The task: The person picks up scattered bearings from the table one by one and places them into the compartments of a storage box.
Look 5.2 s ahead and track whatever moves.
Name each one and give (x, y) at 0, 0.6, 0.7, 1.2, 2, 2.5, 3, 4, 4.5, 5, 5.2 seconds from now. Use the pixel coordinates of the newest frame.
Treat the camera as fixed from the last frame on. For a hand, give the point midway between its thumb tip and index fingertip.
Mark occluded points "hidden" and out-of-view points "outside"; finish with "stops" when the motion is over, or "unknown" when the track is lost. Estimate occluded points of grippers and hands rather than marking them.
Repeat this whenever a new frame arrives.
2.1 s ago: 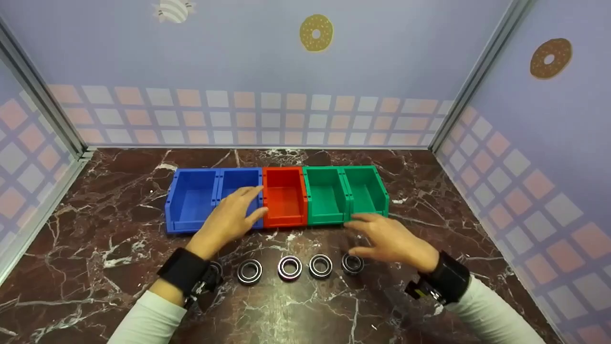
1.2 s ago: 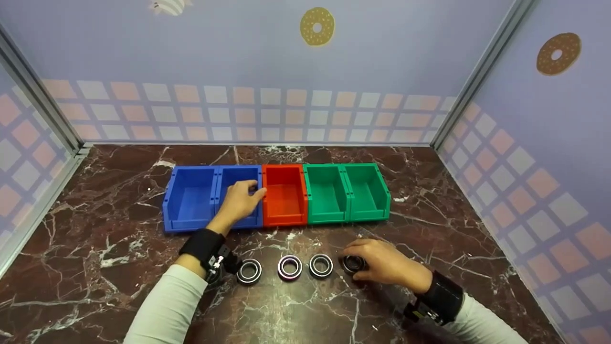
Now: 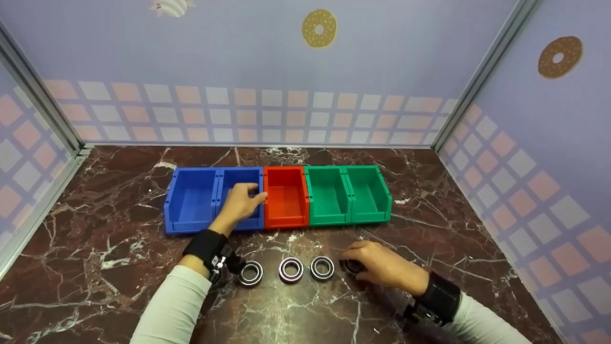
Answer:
metal ball bearing: (354, 265) (353, 264) (353, 263) (354, 250) (356, 220) (358, 201) (358, 190) (362, 180) (362, 181) (363, 185) (363, 186)
right hand: (345, 264) (344, 262) (345, 261) (347, 250) (348, 220) (349, 203) (349, 191) (352, 181) stops

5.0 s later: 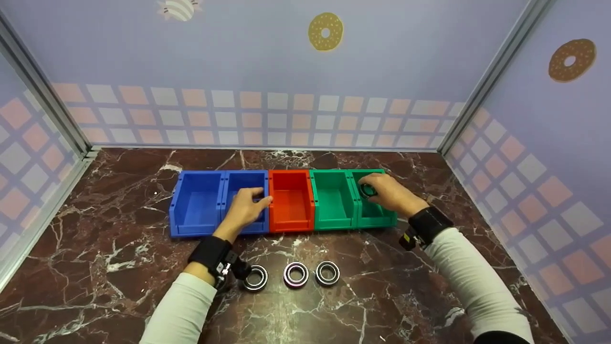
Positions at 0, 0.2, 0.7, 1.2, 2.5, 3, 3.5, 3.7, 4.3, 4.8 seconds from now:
metal ball bearing: (369, 189) (369, 190) (368, 193) (368, 197) (368, 201) stops
right hand: (360, 188) (358, 190) (357, 191) (359, 194) (358, 199) (357, 200) (361, 192) (361, 192) (341, 217) (324, 255)

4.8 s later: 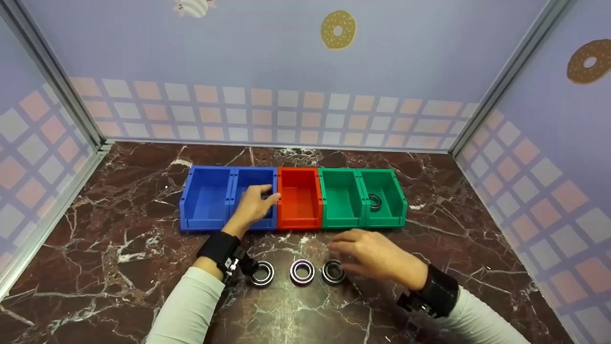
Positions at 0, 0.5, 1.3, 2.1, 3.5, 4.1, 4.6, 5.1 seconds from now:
metal ball bearing: (333, 271) (333, 272) (332, 271) (332, 271) (334, 266) (336, 258) (337, 242) (337, 225)
right hand: (331, 254) (326, 274) (325, 277) (325, 276) (328, 269) (328, 261) (330, 245) (328, 229)

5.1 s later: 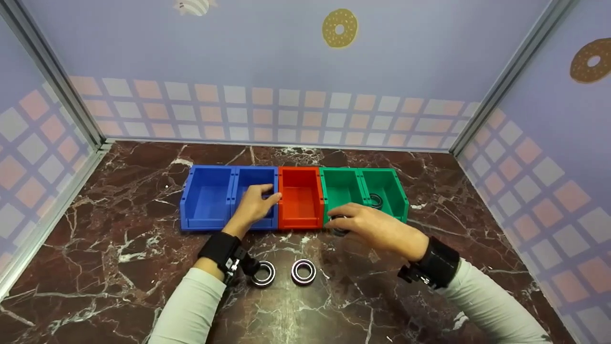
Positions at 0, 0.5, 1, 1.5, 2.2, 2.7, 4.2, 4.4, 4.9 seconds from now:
metal ball bearing: (339, 225) (340, 212) (339, 201) (338, 195) (339, 192) (340, 192) (338, 202) stops
right hand: (330, 229) (330, 216) (327, 203) (329, 198) (330, 195) (331, 193) (332, 204) stops

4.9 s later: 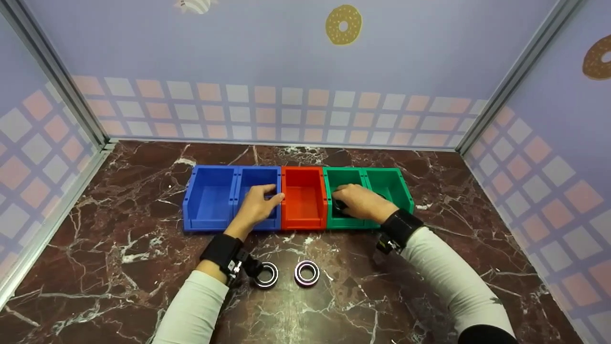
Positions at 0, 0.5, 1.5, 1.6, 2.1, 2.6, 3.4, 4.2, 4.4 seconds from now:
right hand: (337, 204) (338, 204) (338, 205) (338, 205) (336, 202) (330, 215) (306, 275) (301, 279) (299, 278)

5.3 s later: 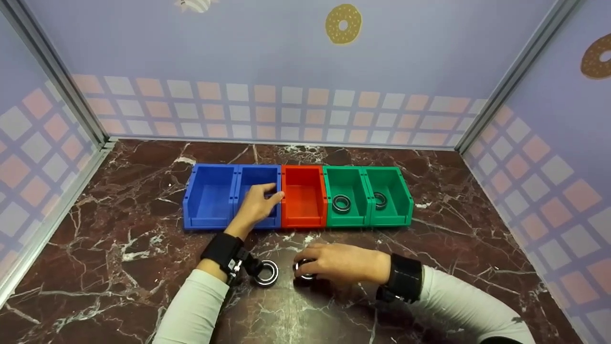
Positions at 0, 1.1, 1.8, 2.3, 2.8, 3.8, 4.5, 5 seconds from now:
metal ball bearing: (306, 269) (307, 237) (304, 213) (302, 201) (303, 194) (303, 192) (301, 196) (302, 198)
right hand: (301, 272) (299, 239) (298, 217) (293, 204) (294, 196) (296, 192) (294, 197) (295, 200)

